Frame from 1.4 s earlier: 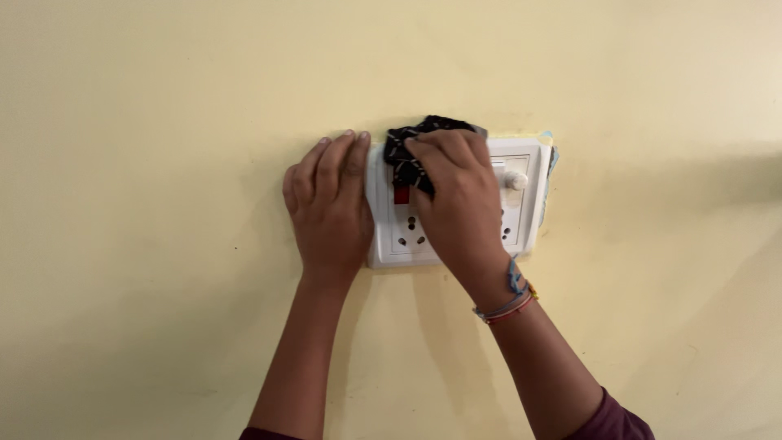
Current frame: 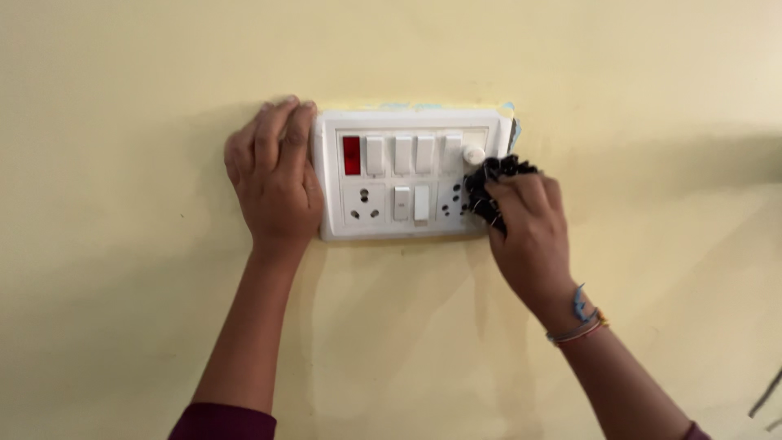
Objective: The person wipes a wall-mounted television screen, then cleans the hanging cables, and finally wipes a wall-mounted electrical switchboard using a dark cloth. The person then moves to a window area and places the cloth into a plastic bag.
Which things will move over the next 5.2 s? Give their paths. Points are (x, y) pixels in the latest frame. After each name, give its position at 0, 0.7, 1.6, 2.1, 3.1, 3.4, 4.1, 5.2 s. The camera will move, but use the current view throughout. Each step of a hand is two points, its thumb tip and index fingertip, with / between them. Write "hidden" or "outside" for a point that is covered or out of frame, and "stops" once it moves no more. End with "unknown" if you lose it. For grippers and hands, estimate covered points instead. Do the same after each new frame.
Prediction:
black checked cloth: (491, 186) (463, 222) (447, 208) (456, 203) (469, 212) (443, 229) (457, 160) (459, 173)
right hand: (496, 221)/(492, 188) (472, 244)/(467, 215) (454, 236)/(451, 205) (464, 224)/(459, 198) (472, 229)/(470, 207) (445, 245)/(442, 224) (473, 193)/(465, 143) (458, 180)/(475, 149)

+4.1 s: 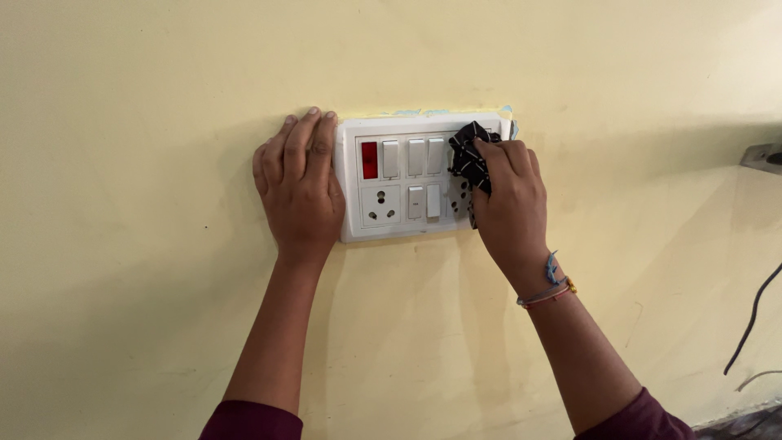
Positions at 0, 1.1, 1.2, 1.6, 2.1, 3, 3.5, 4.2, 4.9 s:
black checked cloth: (470, 155) (473, 168) (472, 170) (470, 177) (473, 176) (454, 204) (489, 184) (471, 176) (451, 243)
right hand: (486, 186)/(479, 139) (471, 174)/(488, 145) (470, 173)/(489, 150) (467, 159)/(492, 166) (473, 144)/(487, 168) (459, 205)/(467, 178) (497, 173)/(509, 156) (475, 174)/(482, 153) (457, 250)/(456, 221)

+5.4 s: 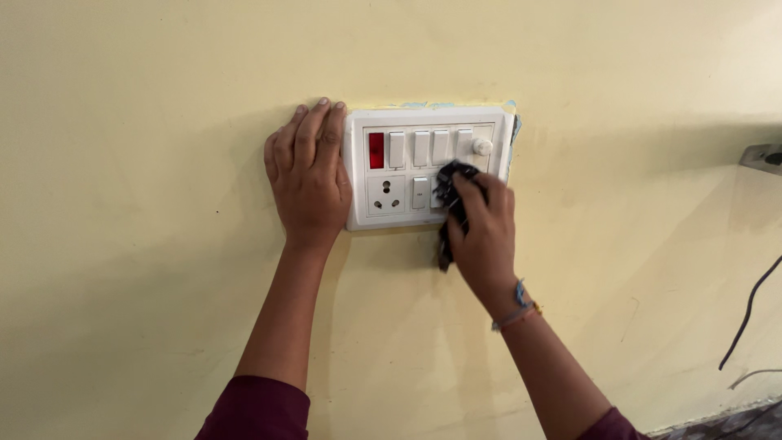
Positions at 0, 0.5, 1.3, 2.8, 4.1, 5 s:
black checked cloth: (451, 203) (476, 205) (439, 184) (485, 232) (434, 365) outside
left hand: (331, 142)/(337, 105) (330, 141)/(337, 104) (331, 137)/(336, 102) (331, 140)/(334, 103) outside unknown
right hand: (448, 210)/(457, 177) (497, 201)/(487, 172) (453, 176)/(450, 149) (500, 217)/(505, 194) (429, 341)/(425, 338) outside

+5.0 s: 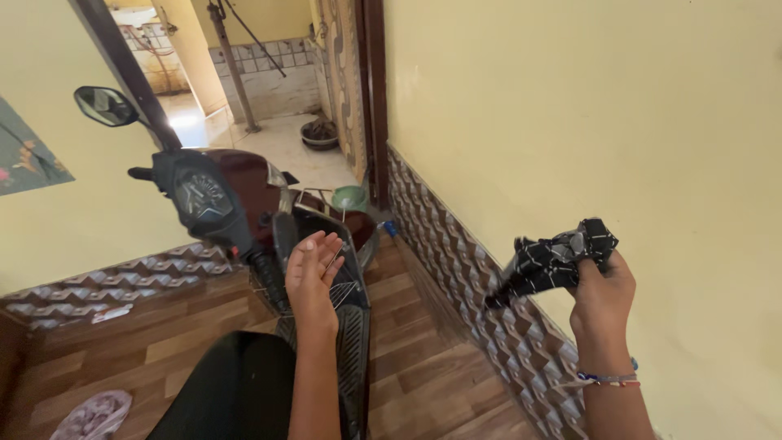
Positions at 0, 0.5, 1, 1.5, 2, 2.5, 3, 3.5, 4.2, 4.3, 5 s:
black checked cloth: (556, 260) (567, 301) (518, 367) (455, 409) outside outside outside outside outside (15, 415) (34, 243)
left hand: (309, 243)/(324, 236) (284, 324)/(300, 309) (217, 402)/(237, 376) outside/(138, 435) outside outside outside outside outside outside outside
right hand: (580, 255)/(579, 241) (586, 325)/(588, 302) (541, 351)/(536, 339) (475, 379)/(476, 368) outside/(389, 426) outside outside outside (20, 413)/(28, 390) (30, 391)/(37, 376) (36, 223)/(48, 214)

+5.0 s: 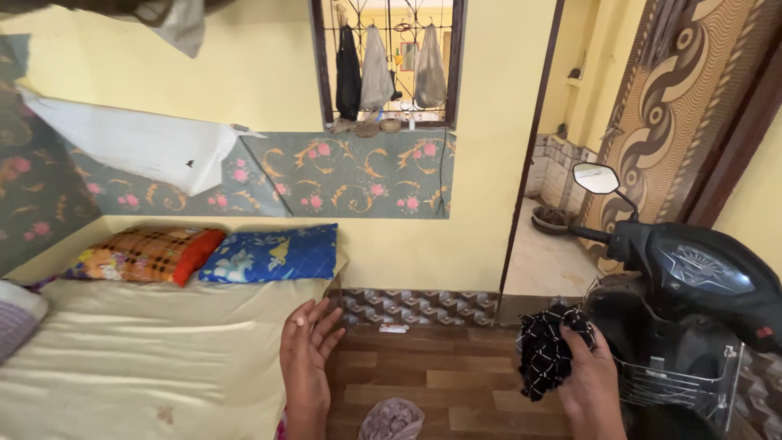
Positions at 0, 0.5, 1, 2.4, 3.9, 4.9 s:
black checked cloth: (550, 347) (524, 251) (504, 196) (483, 136) (450, 118) (454, 77)
thin black cable: (442, 159) (442, 159) (442, 159) (442, 159) (422, 116) (455, 80)
left hand: (301, 319)/(313, 302) (337, 220)/(339, 210) (365, 170)/(366, 167) (442, 117)/(437, 112) (426, 108)/(427, 104) (432, 38)/(427, 39)
right hand: (566, 327)/(568, 316) (537, 238)/(535, 234) (512, 188)/(513, 182) (490, 129)/(490, 122) (451, 112)/(448, 106) (452, 68)/(451, 67)

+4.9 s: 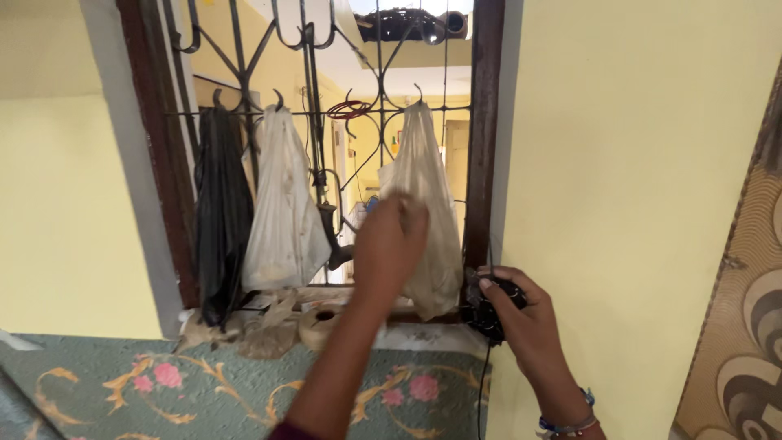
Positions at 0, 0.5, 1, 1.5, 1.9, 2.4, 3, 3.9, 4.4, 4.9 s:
black checked cloth: (491, 307) (491, 296) (504, 297) (501, 294) (494, 297) (475, 327) (436, 380) (396, 434) outside (421, 399)
beige plastic bag: (428, 214) (425, 228) (433, 208) (429, 197) (421, 182) (386, 182) (369, 409) outside outside outside
thin black cable: (491, 306) (482, 289) (493, 282) (489, 279) (485, 278) (465, 283) (445, 433) outside outside outside
left hand: (423, 207)/(410, 201) (432, 120)/(418, 118) (444, 92)/(437, 103) (445, 81)/(443, 92) (419, 50)/(411, 64) (381, 35)/(378, 38) (380, 242)/(377, 259) (367, 372)/(353, 385) (369, 355)/(357, 365) (364, 350)/(360, 341)
right hand: (486, 283)/(481, 276) (488, 275)/(482, 267) (502, 271)/(494, 263) (499, 269)/(491, 264) (495, 268)/(489, 262) (472, 290)/(468, 285) (415, 336)/(410, 308) (367, 399)/(357, 393) (394, 410)/(407, 400) (430, 385)/(431, 354)

